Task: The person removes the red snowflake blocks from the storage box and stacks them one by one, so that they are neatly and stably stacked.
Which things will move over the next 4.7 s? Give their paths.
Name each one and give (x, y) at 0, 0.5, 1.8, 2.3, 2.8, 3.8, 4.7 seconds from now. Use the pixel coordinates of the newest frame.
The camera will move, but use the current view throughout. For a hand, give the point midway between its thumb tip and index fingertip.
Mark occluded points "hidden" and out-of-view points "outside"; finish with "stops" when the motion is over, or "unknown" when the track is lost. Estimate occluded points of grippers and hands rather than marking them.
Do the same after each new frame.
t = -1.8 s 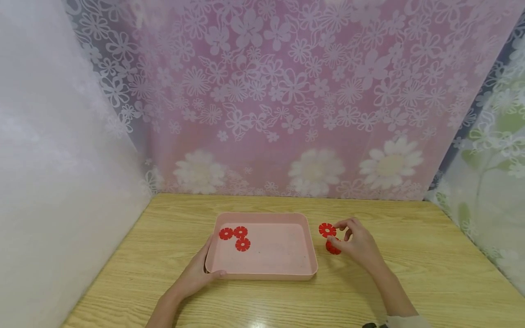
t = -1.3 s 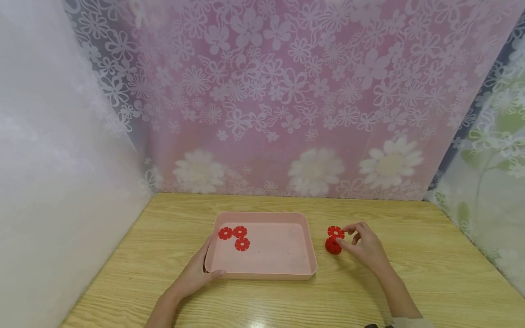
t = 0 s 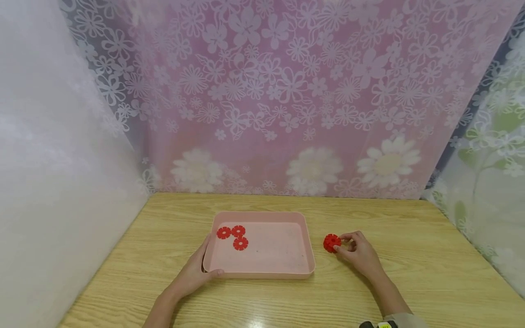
right hand: (342, 242) (342, 243) (324, 230) (279, 231) (252, 236) (249, 243) (250, 242)

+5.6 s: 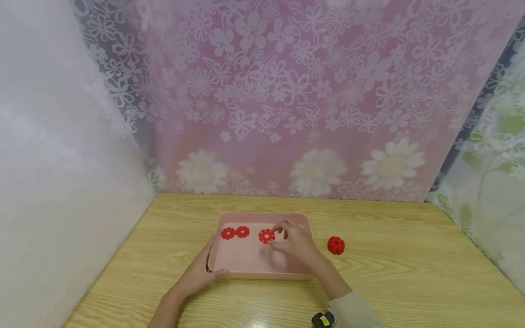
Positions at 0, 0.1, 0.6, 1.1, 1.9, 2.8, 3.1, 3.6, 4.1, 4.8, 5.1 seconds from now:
red snowflake block: (267, 236) (272, 235) (305, 229) (329, 227) (339, 236) (338, 241) stops
right hand: (276, 238) (282, 238) (313, 232) (337, 231) (347, 239) (347, 243) (346, 243) (346, 243) (347, 241) (329, 231) (307, 230)

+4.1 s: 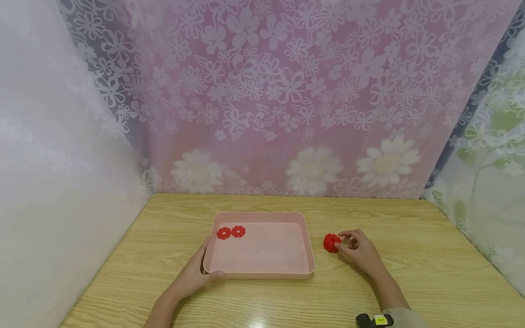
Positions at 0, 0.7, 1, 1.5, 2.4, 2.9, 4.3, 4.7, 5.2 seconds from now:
red snowflake block: (238, 231) (238, 231) (238, 231) (238, 231) (238, 231) (238, 231) (239, 228) (240, 229) (253, 228)
right hand: (342, 240) (325, 229) (303, 229) (269, 228) (247, 226) (247, 230) (249, 229) (249, 230) (262, 230)

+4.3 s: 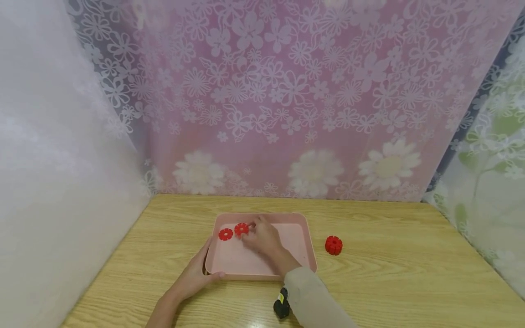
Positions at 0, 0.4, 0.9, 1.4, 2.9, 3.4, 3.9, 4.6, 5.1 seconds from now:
red snowflake block: (241, 230) (242, 230) (255, 229) (277, 229) (336, 230) (337, 236) (335, 241) stops
right hand: (251, 231) (250, 231) (264, 232) (287, 233) (345, 234) (346, 240) stops

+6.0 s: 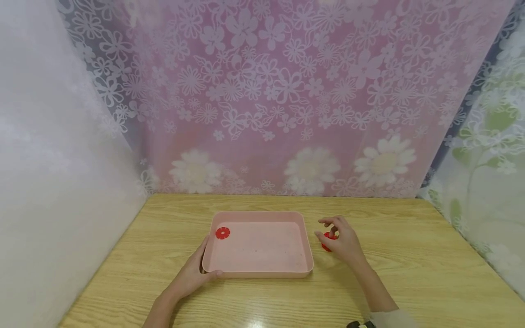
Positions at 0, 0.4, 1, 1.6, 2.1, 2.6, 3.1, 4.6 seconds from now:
red snowflake block: (222, 232) (222, 232) (222, 232) (222, 232) (222, 232) (222, 233) (222, 235) (253, 230)
right hand: (322, 228) (276, 230) (241, 229) (231, 230) (233, 233) (233, 233) (232, 235) (263, 232)

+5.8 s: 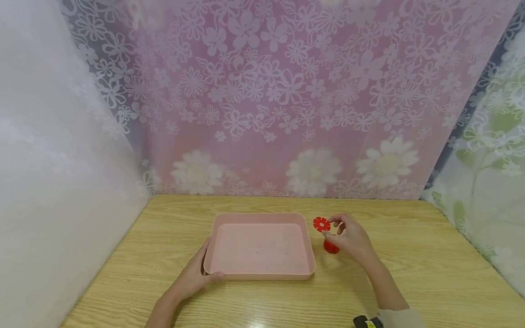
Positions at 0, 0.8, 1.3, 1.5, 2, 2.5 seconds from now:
red snowflake block: (322, 224) (335, 230) (334, 236) stops
right hand: (331, 227) (343, 233) (343, 239) stops

